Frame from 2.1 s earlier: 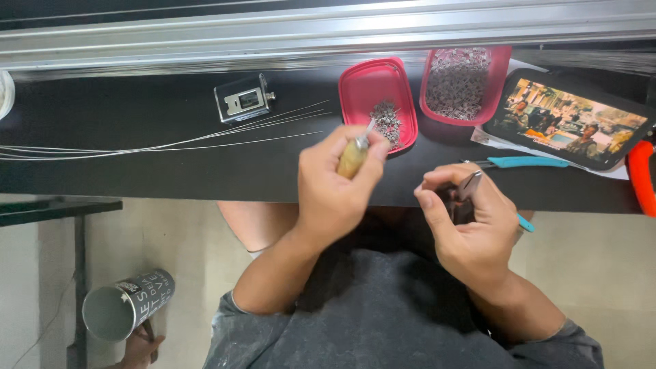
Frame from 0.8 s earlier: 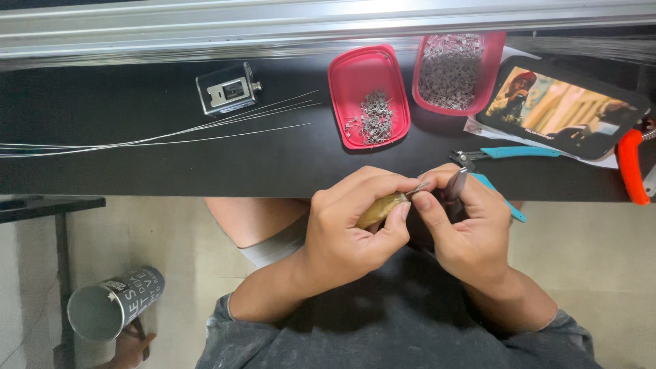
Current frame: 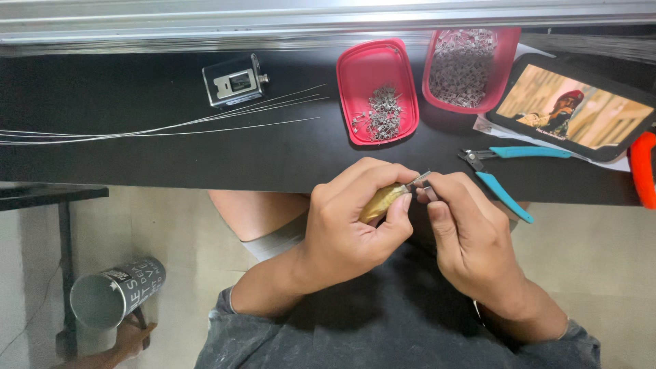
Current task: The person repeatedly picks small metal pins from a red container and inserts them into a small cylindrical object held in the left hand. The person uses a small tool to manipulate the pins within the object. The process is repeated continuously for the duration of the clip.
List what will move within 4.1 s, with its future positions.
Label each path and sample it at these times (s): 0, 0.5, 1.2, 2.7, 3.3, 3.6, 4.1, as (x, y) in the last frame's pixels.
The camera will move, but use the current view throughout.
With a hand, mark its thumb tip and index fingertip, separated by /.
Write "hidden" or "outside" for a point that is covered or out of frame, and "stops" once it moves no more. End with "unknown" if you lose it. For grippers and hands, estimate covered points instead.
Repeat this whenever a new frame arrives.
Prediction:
wooden-handled awl: (385, 200) (385, 200) (385, 203) (387, 202) (406, 194) (393, 202) (389, 199)
right hand: (437, 206)/(422, 184) (428, 204)/(416, 186) (429, 210)/(417, 191) (431, 208)/(420, 196) stops

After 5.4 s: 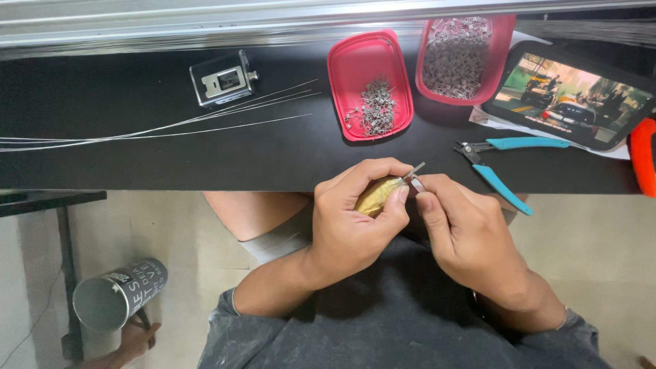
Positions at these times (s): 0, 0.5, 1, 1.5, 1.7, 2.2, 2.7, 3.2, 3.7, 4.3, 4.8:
wooden-handled awl: (381, 194) (405, 117) (356, 93) (315, 114) (332, 159) (359, 200) (373, 212) (369, 202) (369, 201) (368, 201) (373, 198)
needle-nose pliers with dark handles: (419, 189) (409, 206) (394, 222) (424, 204) (440, 181) (465, 186) (462, 188) (422, 190) (416, 184) (408, 193) (412, 189)
left hand: (400, 189)/(407, 174) (410, 117)/(427, 68) (363, 99)/(358, 97) (345, 105)/(346, 107) (368, 154)/(368, 156) (393, 204)/(398, 171) (398, 207)/(411, 189) (393, 190)/(399, 178) (390, 188)/(408, 172) (384, 191)/(390, 177) (391, 193)/(395, 178)
right hand: (424, 198)/(412, 188) (417, 215)/(403, 212) (396, 231)/(383, 224) (402, 207)/(402, 205) (401, 184)/(403, 170) (420, 186)/(421, 182) (419, 187)/(416, 183) (423, 193)/(410, 175) (428, 191)/(404, 193) (414, 202)/(402, 186) (419, 199)/(410, 197)

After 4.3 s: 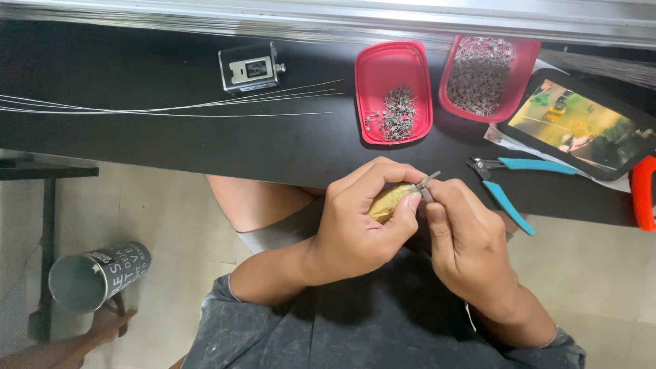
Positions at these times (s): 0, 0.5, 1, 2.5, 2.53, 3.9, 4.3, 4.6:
wooden-handled awl: (394, 202) (397, 199) (397, 195) (379, 97) (380, 97) (397, 195) (396, 200) (403, 196)
needle-nose pliers with dark handles: (428, 199) (430, 197) (435, 193) (462, 229) (464, 230) (492, 181) (485, 189) (484, 187)
left hand: (411, 194)/(418, 181) (416, 197)/(422, 182) (414, 196)/(423, 181) (386, 104)/(381, 96) (389, 101)/(379, 99) (427, 201)/(435, 169) (421, 200)/(440, 179) (424, 194)/(437, 175)
right hand: (435, 208)/(422, 192) (436, 207)/(426, 205) (443, 201)/(426, 209) (428, 218)/(436, 213) (428, 218)/(436, 213) (458, 177)/(457, 174) (450, 184)/(446, 182) (439, 190)/(458, 152)

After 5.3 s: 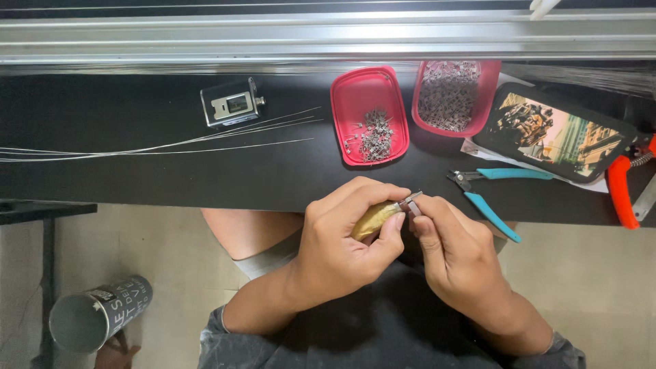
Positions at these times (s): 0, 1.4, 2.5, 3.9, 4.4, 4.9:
wooden-handled awl: (376, 218) (372, 222) (378, 208) (344, 140) (348, 139) (331, 135)
needle-nose pliers with dark handles: (415, 211) (411, 216) (413, 206) (400, 227) (401, 225) (403, 217)
left hand: (395, 215)/(405, 197) (391, 218)/(399, 203) (397, 202)/(402, 186) (345, 146)/(345, 140) (354, 141)/(352, 132) (352, 133)/(351, 120)
right hand: (421, 223)/(408, 208) (417, 224)/(405, 220) (419, 218)/(408, 217) (398, 237)/(390, 228) (398, 235)/(391, 226) (399, 228)/(394, 221)

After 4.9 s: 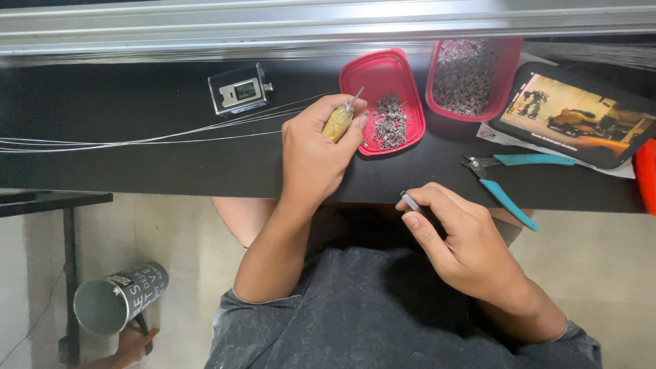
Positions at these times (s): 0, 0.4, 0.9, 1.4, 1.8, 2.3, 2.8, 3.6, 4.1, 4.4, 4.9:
wooden-handled awl: (339, 121) (351, 132) (366, 158) (367, 183) (382, 204) (386, 209) (378, 206) (378, 205) (370, 203) (376, 205) (377, 202)
needle-nose pliers with dark handles: (414, 205) (426, 203) (459, 162) (465, 171) (475, 180) (464, 186) (429, 198) (426, 197) (431, 197) (422, 198) (420, 199)
left hand: (360, 118)/(359, 104) (376, 127)/(377, 116) (397, 155)/(390, 133) (403, 186)/(396, 157) (407, 202)/(420, 179) (408, 207)/(424, 188) (392, 202)/(402, 183) (398, 201)/(406, 185) (391, 196)/(401, 181) (395, 200)/(404, 184) (384, 194)/(395, 179)
right hand: (410, 216)/(404, 209) (411, 205)/(411, 203) (424, 160)/(428, 146) (432, 172)/(434, 171) (451, 186)/(448, 177) (433, 192)/(435, 181) (435, 211)/(422, 186) (430, 207)/(417, 192) (435, 205)/(419, 188) (428, 208)/(415, 195) (425, 208)/(408, 199)

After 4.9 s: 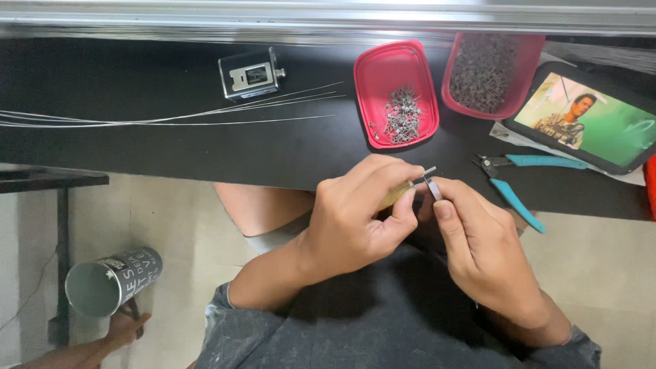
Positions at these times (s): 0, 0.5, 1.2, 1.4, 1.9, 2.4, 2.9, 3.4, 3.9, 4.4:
wooden-handled awl: (396, 194) (393, 202) (397, 197) (400, 194) (423, 98) (379, 109) (371, 108) (397, 193) (394, 203) (400, 207)
needle-nose pliers with dark handles: (437, 194) (430, 198) (436, 191) (439, 190) (452, 193) (441, 197) (450, 201) (481, 184) (496, 183) (481, 184)
left hand: (403, 186)/(416, 171) (408, 196)/(419, 183) (416, 198)/(424, 181) (417, 194)/(427, 178) (424, 101)/(461, 49) (386, 116)/(382, 108) (384, 105)/(381, 102) (427, 191)/(428, 186) (423, 203)/(433, 177) (425, 206)/(442, 185)
right hand: (442, 204)/(423, 193) (434, 208)/(424, 196) (443, 202)/(427, 197) (446, 200)/(429, 196) (458, 202)/(435, 200) (445, 207)/(426, 201) (436, 204)/(432, 199) (442, 188)/(444, 179) (460, 182)/(461, 178) (460, 190)/(461, 181)

